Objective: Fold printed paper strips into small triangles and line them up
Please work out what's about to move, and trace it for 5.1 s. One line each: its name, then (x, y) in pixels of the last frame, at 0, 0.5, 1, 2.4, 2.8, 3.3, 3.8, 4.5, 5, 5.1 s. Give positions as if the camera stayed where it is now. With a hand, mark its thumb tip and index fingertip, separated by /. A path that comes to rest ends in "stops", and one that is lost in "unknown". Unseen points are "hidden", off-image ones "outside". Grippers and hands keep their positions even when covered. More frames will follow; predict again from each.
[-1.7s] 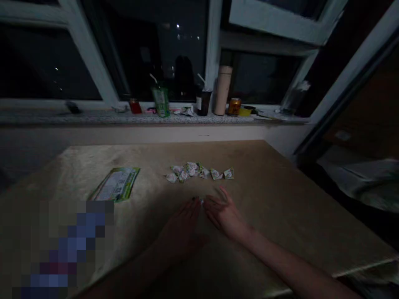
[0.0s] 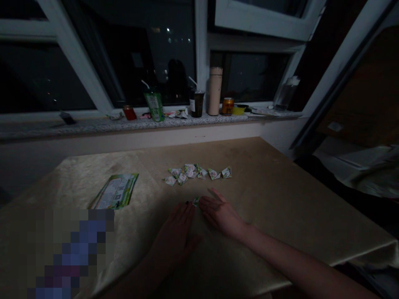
left hand: (198, 236)/(196, 210) (199, 236)/(196, 211) (198, 236)/(197, 210) (186, 230)/(195, 210) (186, 228)/(195, 210) (186, 227)/(193, 211) (200, 210)/(201, 197) (197, 202)/(198, 198) (197, 200)/(201, 202) (197, 200)/(201, 204)
right hand: (203, 212)/(196, 209) (203, 216)/(194, 207) (203, 216)/(194, 208) (212, 210)/(201, 207) (214, 209)/(204, 206) (213, 209)/(204, 207) (212, 213)/(204, 208) (201, 203)/(201, 201) (195, 208)/(195, 196) (195, 207)/(195, 197)

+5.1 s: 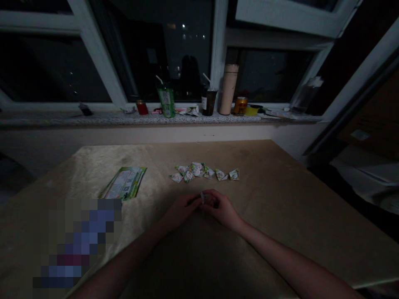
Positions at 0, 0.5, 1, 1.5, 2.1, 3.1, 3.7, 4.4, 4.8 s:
green and white printed folded paper: (203, 198) (203, 199) (203, 202) (204, 201) (203, 200) (201, 201) stops
left hand: (202, 200)/(206, 203) (203, 202)/(208, 203) (201, 201)/(206, 202) (199, 201)/(205, 196) (206, 207)/(204, 196) (206, 208)/(203, 208) (206, 212)/(197, 219) (207, 213)/(205, 217) (207, 214)/(202, 218)
right hand: (200, 207)/(201, 196) (201, 209)/(201, 199) (205, 204)/(201, 197) (207, 202)/(202, 200) (206, 204)/(205, 197) (206, 203)/(208, 202) (202, 208)/(206, 215) (203, 200)/(205, 206) (202, 204)/(207, 215)

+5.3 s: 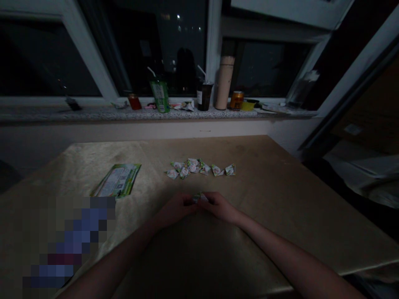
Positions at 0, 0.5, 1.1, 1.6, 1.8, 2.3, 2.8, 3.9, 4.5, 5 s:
left hand: (200, 207)/(199, 213) (196, 201)/(198, 211) (196, 197)/(196, 211) (199, 204)/(200, 202) (197, 199)/(198, 201) (197, 198)/(196, 202) (198, 199)/(200, 197) (201, 206)/(203, 196) (201, 205)/(205, 197) (197, 203)/(202, 200)
right hand: (197, 202)/(199, 209) (198, 203)/(201, 211) (197, 207)/(198, 215) (198, 211)/(205, 216) (196, 211)/(205, 215) (197, 201)/(201, 205) (199, 198)/(202, 205) (201, 196)/(202, 195) (200, 199)/(200, 202) (200, 197)/(201, 201)

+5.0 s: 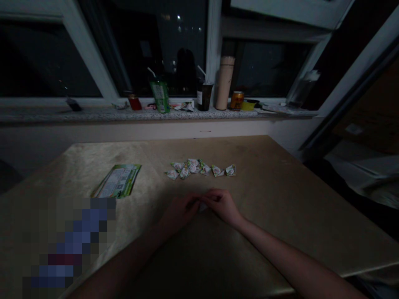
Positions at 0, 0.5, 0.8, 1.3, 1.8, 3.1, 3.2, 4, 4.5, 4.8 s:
green and white printed folded paper: (203, 206) (202, 205) (202, 204) hidden hidden (199, 202) (198, 201) (198, 201) (198, 199) (194, 198)
left hand: (197, 204)/(202, 201) (196, 202)/(201, 202) (195, 205)/(201, 202) (196, 206)/(202, 198) (196, 206)/(203, 200) (194, 200)/(199, 192) (192, 197)/(199, 193) (189, 193)/(198, 200) (203, 207)/(194, 200) (200, 205)/(193, 199)
right hand: (200, 198)/(202, 202) (200, 199)/(201, 203) (201, 200)/(200, 201) (201, 201)/(203, 198) (203, 202)/(203, 199) (205, 201)/(202, 200) (206, 199)/(203, 199) (212, 199)/(201, 202) (211, 198)/(201, 198) (208, 202)/(199, 204)

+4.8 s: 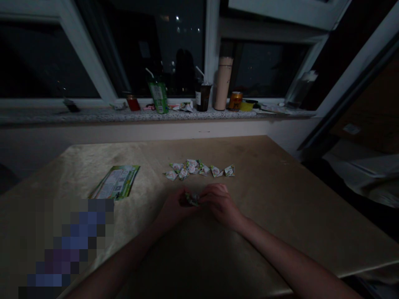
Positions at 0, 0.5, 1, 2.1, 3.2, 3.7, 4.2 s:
green and white printed folded paper: (193, 199) (192, 200) (192, 200) (195, 200) (200, 198) stops
left hand: (199, 206)/(192, 200) (200, 208)/(192, 200) (200, 208)/(192, 200) (199, 209)/(197, 199) (197, 204)/(199, 194) (198, 204)/(199, 203) (199, 201)/(200, 207)
right hand: (207, 203)/(198, 204) (203, 205)/(198, 204) (204, 204)/(199, 205) (204, 205)/(199, 198) (200, 205)/(202, 192) (200, 204)/(205, 204) (200, 202)/(205, 205)

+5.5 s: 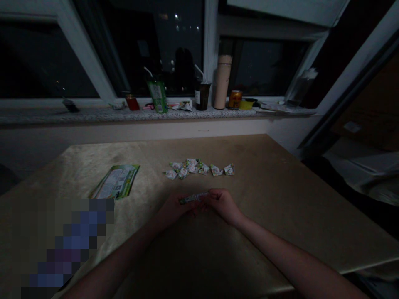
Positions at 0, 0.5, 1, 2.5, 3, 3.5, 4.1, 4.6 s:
green and white printed folded paper: (194, 198) (193, 198) (194, 195) (198, 199) (198, 203) stops
left hand: (199, 202)/(197, 211) (197, 202)/(197, 206) (196, 197)/(194, 206) (198, 196)/(200, 199) (199, 203)/(200, 195) (200, 204)/(203, 205) (198, 203)/(199, 203) (197, 203)/(198, 204)
right hand: (201, 198)/(204, 204) (203, 194)/(206, 202) (205, 190)/(208, 199) (201, 201)/(202, 192) (200, 202)/(199, 193) (203, 205)/(202, 196) (206, 208)/(202, 205) (206, 206)/(202, 203)

